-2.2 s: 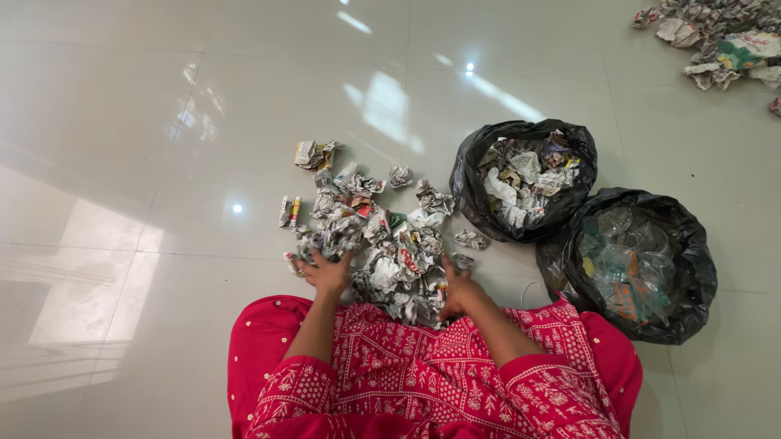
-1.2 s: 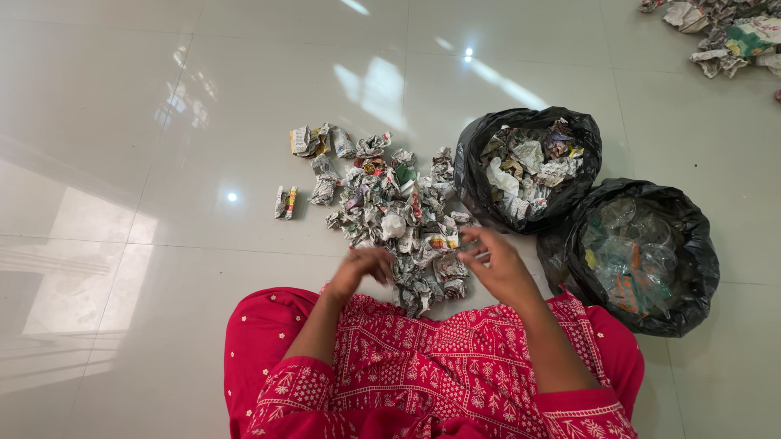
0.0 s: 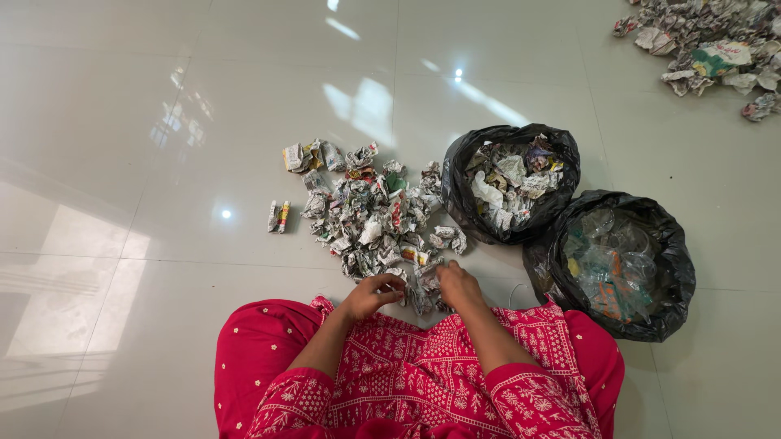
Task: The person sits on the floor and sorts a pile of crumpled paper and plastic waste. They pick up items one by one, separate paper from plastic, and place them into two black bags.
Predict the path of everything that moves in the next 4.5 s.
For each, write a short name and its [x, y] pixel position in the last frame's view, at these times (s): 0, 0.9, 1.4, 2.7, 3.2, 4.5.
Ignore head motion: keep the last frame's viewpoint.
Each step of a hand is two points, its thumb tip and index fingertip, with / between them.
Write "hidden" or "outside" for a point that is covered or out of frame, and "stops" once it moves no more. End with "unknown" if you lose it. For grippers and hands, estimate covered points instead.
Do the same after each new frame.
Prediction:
newspaper scrap with red lettering: [422, 280] [418, 260] [419, 241] [410, 242] [409, 239] [397, 236]
left hand: [399, 296]/[404, 286] [420, 279]/[417, 277] [404, 246]/[412, 247] [377, 238]/[381, 248] [381, 240]/[380, 247] [349, 230]/[352, 227]
right hand: [452, 290]/[441, 276] [431, 268]/[437, 265] [424, 263]/[437, 261] [431, 241]/[437, 250] [436, 244]/[443, 240] [457, 243]/[452, 238]

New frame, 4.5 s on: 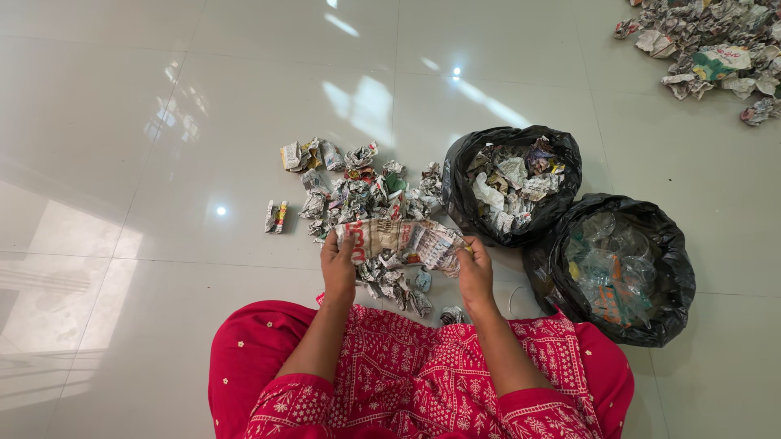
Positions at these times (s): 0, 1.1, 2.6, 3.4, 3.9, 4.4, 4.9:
newspaper scrap with red lettering: [399, 241] [404, 251] [410, 256] [415, 256] [437, 264] [445, 261] [455, 267]
left hand: [350, 236]/[353, 232] [357, 237]/[359, 244] [385, 247]/[389, 253] [387, 251]/[392, 252] [389, 252]/[391, 255] [392, 255]/[391, 258] [395, 258]/[394, 259]
right hand: [459, 249]/[455, 244] [450, 247]/[454, 245] [442, 256]/[435, 244] [432, 260]/[436, 252] [433, 255]/[445, 256] [445, 241]/[442, 239] [465, 235]/[460, 261]

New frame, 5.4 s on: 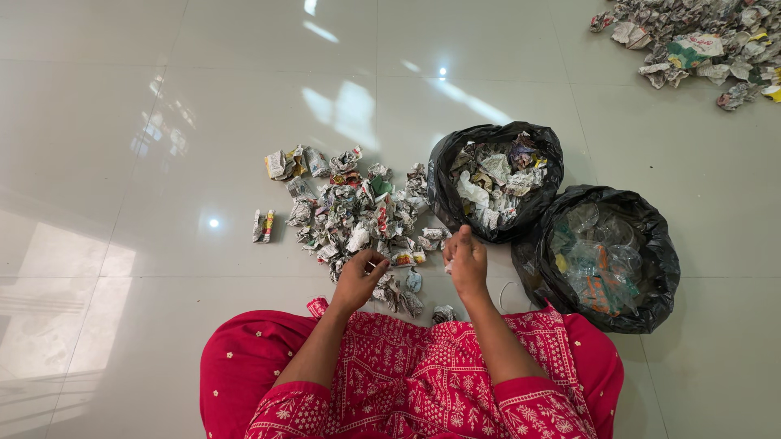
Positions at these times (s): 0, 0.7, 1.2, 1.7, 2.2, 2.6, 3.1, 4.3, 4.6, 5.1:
newspaper scrap with red lettering: [451, 262] [511, 204] [505, 191] hidden hidden hidden hidden hidden hidden hidden
white tissue: [358, 238] [358, 238] [358, 238] [358, 238] [358, 238] [358, 238] [358, 238] [358, 238] [357, 249] [363, 256]
left hand: [386, 263]/[382, 264] [384, 262]/[381, 262] [382, 262]/[380, 260] [382, 262]/[379, 262] [386, 265]/[383, 264] [387, 265]/[383, 264] [384, 261]/[381, 260] [371, 258]/[344, 237] [371, 260]/[345, 239] [368, 259]/[346, 243]
right hand: [468, 229]/[458, 255] [560, 195]/[528, 188] [575, 202]/[553, 187] [505, 197]/[496, 201] [447, 229]/[461, 212] [466, 215]/[471, 210] [448, 214]/[454, 206] [385, 206]/[397, 195] [375, 238]/[387, 218] [405, 264]/[400, 247]

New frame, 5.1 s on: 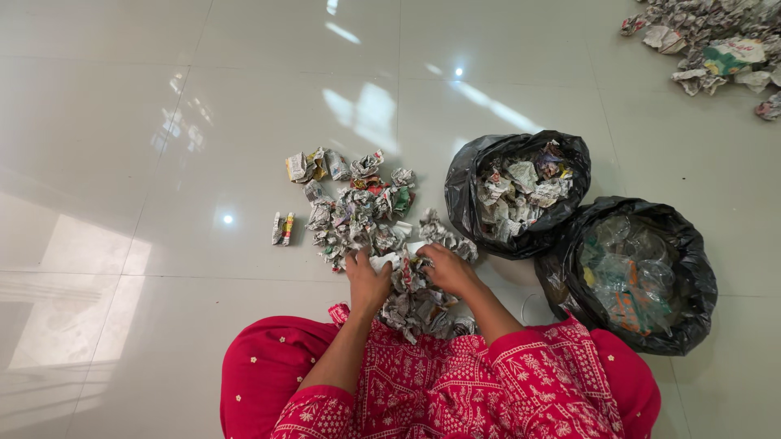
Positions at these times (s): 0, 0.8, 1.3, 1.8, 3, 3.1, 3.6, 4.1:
white tissue: [386, 261] [420, 256] [415, 263] [426, 269] [425, 268] [422, 269] [448, 268] [462, 267]
left hand: [389, 264]/[368, 247] [417, 269]/[410, 251] [415, 269]/[415, 260] [413, 270]/[416, 264] [398, 256]/[401, 271] [400, 257]/[399, 274] [389, 251]/[400, 272] [399, 257]/[404, 275]
right hand: [426, 270]/[421, 252] [444, 276]/[439, 266] [425, 281]/[432, 255] [441, 262]/[446, 255] [450, 251]/[451, 239] [435, 273]/[453, 231] [443, 262]/[451, 246] [460, 249]/[463, 236]

